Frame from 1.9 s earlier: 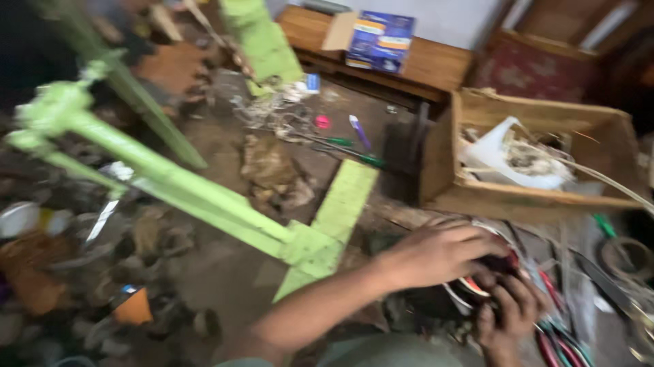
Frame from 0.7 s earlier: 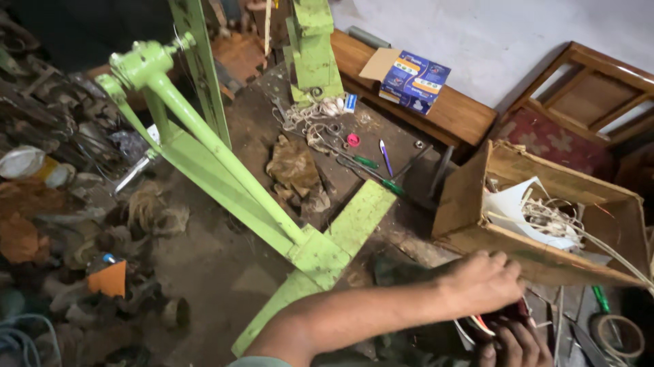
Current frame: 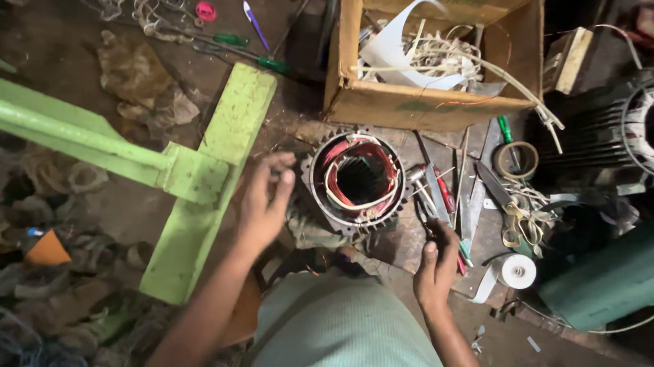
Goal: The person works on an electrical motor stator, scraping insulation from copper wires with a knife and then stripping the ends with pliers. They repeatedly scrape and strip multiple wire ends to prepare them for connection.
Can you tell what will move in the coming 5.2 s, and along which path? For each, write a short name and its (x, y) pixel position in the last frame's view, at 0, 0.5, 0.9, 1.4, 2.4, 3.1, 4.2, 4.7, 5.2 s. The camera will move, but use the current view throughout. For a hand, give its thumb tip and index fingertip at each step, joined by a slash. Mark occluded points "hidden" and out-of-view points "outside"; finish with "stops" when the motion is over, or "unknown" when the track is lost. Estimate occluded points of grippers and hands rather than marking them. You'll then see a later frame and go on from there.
motor stator with red copper windings: (356, 181) (351, 177) (337, 199) (304, 174) (303, 176) (303, 176) (326, 167) (318, 164) (305, 160)
left hand: (289, 170)/(289, 155) (321, 123)/(350, 117) (294, 181)/(308, 143) (348, 252)/(277, 217) (178, 343)/(201, 304) (130, 279)/(102, 262) (343, 245)/(354, 235) (360, 193)/(341, 195) (349, 205)/(336, 199)
right hand: (429, 241)/(438, 218) (392, 225)/(406, 187) (386, 240)/(398, 187) (310, 83)/(280, 108) (397, 122)/(398, 119) (312, 284)/(309, 271) (359, 292)/(365, 253) (399, 187)/(403, 181) (432, 199)/(431, 209)

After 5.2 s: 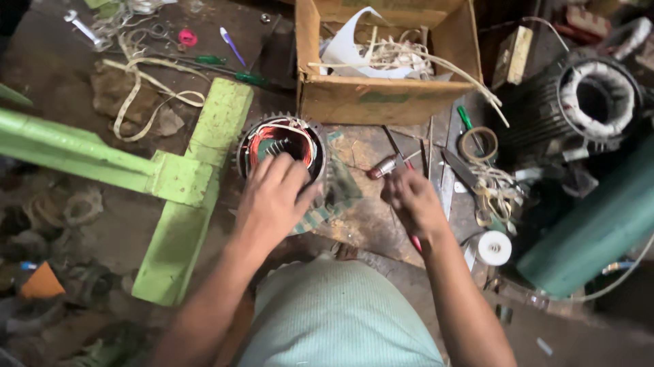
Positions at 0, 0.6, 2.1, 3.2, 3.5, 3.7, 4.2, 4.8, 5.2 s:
motor stator with red copper windings: (280, 155) (283, 163) (287, 175) (284, 175) (287, 176) (286, 175) (286, 175) (288, 175) (288, 169)
left hand: (319, 188)/(306, 182) (311, 136)/(302, 119) (315, 126)/(315, 116) (322, 122)/(315, 117) (316, 117)/(313, 115) (320, 114)/(310, 112) (325, 126)/(319, 127) (332, 131)/(322, 129) (329, 131)/(322, 126)
right hand: (395, 178)/(396, 188) (390, 241)/(382, 234) (317, 137)/(314, 127) (385, 143)/(384, 138) (374, 131)/(378, 118) (337, 147)/(336, 143) (394, 140)/(395, 128) (612, 197)/(596, 197) (340, 146)/(338, 121)

